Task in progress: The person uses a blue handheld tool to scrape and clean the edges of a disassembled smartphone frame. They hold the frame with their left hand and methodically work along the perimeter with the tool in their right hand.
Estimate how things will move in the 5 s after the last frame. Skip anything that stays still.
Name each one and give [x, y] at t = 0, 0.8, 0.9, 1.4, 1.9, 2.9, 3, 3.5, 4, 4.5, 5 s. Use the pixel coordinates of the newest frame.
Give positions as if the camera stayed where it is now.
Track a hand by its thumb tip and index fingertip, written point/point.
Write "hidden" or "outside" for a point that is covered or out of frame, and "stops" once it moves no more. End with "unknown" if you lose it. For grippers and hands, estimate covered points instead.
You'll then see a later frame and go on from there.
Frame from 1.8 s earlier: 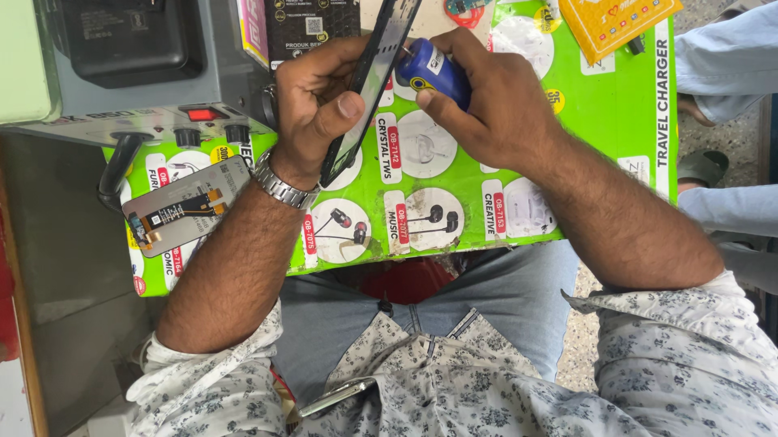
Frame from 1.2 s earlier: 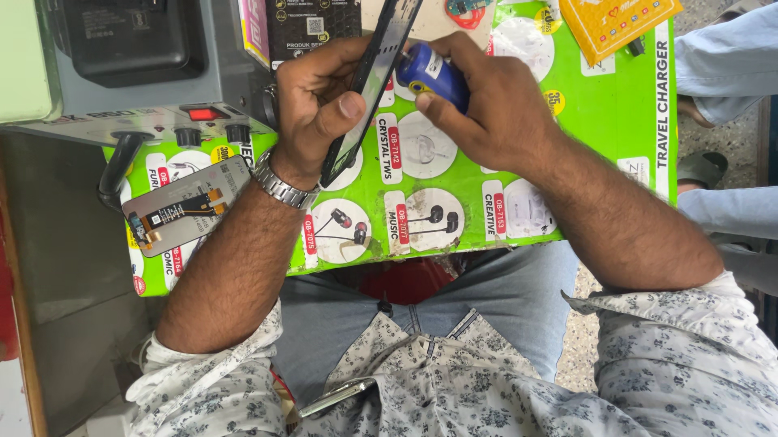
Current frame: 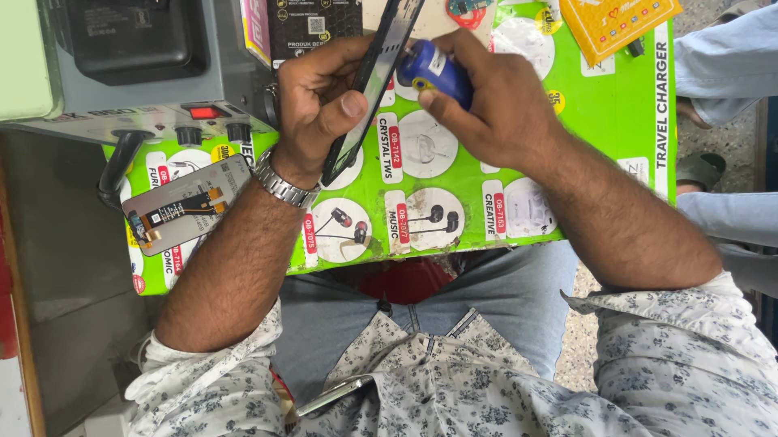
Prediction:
right hand: [424, 100]/[435, 55] [424, 102]/[431, 55] [421, 104]/[429, 56] [423, 101]/[429, 55] [423, 102]/[433, 55] [424, 101]/[430, 52] [423, 102]/[430, 54] [424, 102]/[434, 57] [430, 88]/[446, 45] [431, 86]/[449, 42] [429, 92]/[444, 48]

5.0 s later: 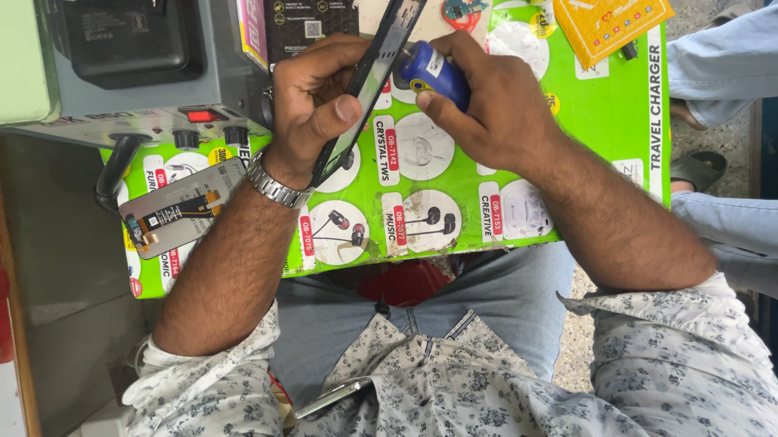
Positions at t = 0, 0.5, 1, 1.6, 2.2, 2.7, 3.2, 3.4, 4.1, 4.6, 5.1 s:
blue handheld glue remover tool: [438, 75] [453, 56] [459, 46] [448, 66] [459, 48] [460, 51] [465, 45] [466, 46] [459, 50] stops
left hand: [351, 108]/[382, 55] [354, 109]/[387, 53] [357, 111]/[388, 56] [358, 109]/[387, 55] [350, 110]/[386, 63] [343, 110]/[384, 65] [335, 111]/[379, 62] stops
right hand: [426, 94]/[441, 51] [436, 79]/[452, 29] [442, 68]/[460, 33] [434, 82]/[452, 38] [442, 73]/[459, 31] [443, 72]/[462, 31] [451, 63]/[470, 23] [450, 67]/[471, 26] [448, 70]/[463, 27] stops

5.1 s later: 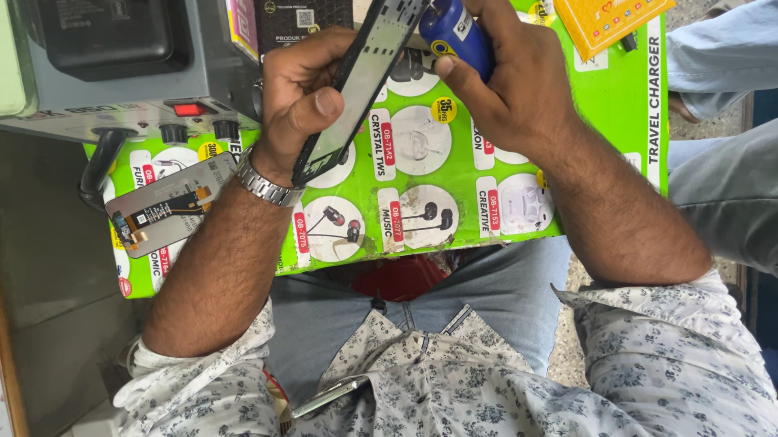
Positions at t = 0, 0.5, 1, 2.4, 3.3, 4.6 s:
blue handheld glue remover tool: [459, 38] [461, 40] [457, 43] [445, 59] [444, 61] [455, 47]
left hand: [328, 102]/[377, 54] [315, 94]/[383, 49] [320, 97]/[380, 57] [330, 104]/[377, 49] [332, 104]/[377, 49] [335, 107]/[378, 52]
right hand: [447, 62]/[461, 15] [448, 66]/[459, 11] [442, 70]/[456, 18] [431, 85]/[449, 33] [430, 87]/[446, 31] [437, 74]/[453, 22]

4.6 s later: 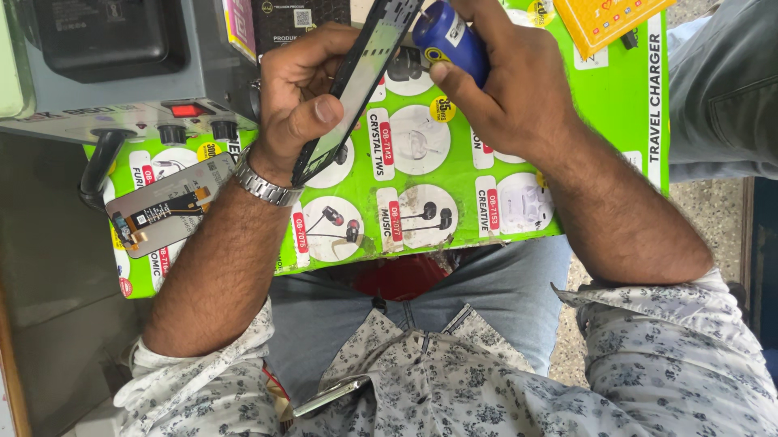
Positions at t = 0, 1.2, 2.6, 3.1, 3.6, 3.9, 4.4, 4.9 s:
right hand: [435, 71]/[450, 18] [441, 64]/[456, 11] [445, 62]/[458, 13] [446, 61]/[458, 13] [440, 69]/[453, 11] [446, 61]/[458, 11] [444, 65]/[454, 12] [434, 77]/[451, 24]

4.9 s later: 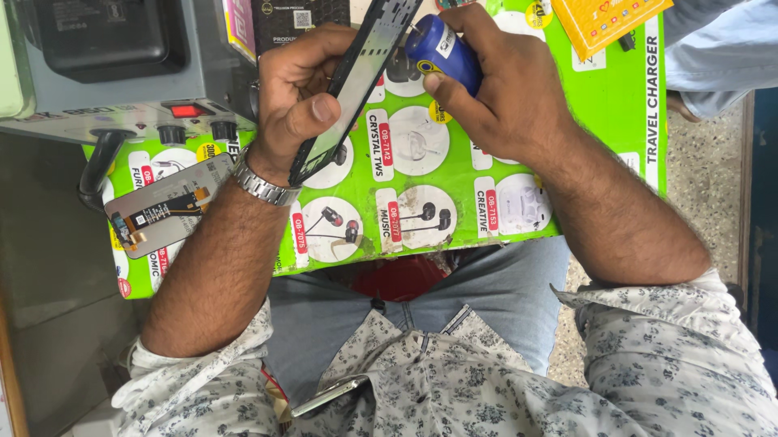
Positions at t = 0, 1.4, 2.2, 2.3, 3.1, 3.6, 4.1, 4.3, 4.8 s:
black smartphone frame: [356, 83] [355, 81] [357, 81] [356, 82] [352, 85] [359, 99] [317, 56] [284, 38] [283, 87]
blue handheld glue remover tool: [446, 56] [430, 79] [446, 58] [451, 51] [496, 31] [506, 50] [455, 51] [419, 59] [410, 63]
left hand: [328, 108]/[371, 50] [329, 107]/[373, 52] [330, 110]/[373, 56] [328, 112]/[373, 56] [307, 96]/[387, 68] [373, 117]/[399, 69] [404, 112]/[395, 53] [358, 85]/[373, 54] [347, 106]/[311, 15]
right hand: [433, 80]/[450, 28] [416, 104]/[425, 49] [430, 86]/[443, 33] [437, 77]/[450, 20] [470, 50]/[481, 14] [463, 56]/[471, 23] [428, 42]/[430, 17] [418, 11]/[403, 16] [406, 38]/[399, 30]

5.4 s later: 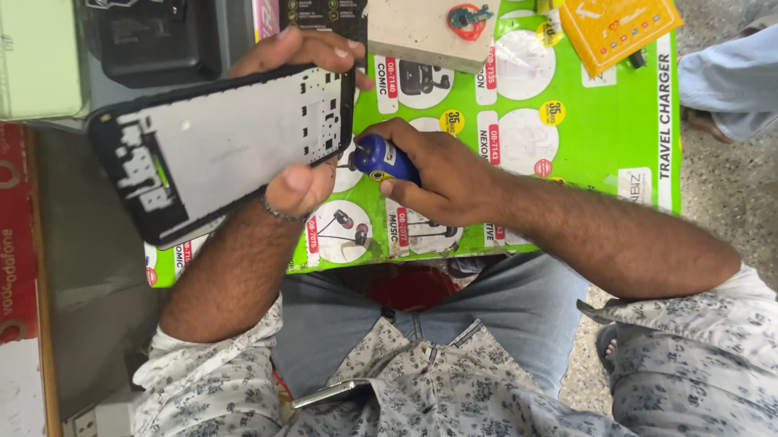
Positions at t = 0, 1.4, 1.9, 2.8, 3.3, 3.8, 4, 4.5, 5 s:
black smartphone frame: [225, 146] [251, 169] [250, 166] [258, 153] [259, 155] [263, 153] [265, 151] stops
left hand: [298, 181]/[284, 32] [275, 263]/[303, 13] [295, 223]/[315, 22] [240, 254]/[313, 26] [240, 249]/[315, 32] [244, 247]/[316, 33] [247, 249]/[318, 31] stops
right hand: [385, 188]/[368, 140] [387, 188]/[379, 136] [384, 184]/[378, 134] [385, 183]/[378, 130] [383, 183]/[378, 130] [386, 182]/[380, 129] [385, 184]/[378, 132] stops

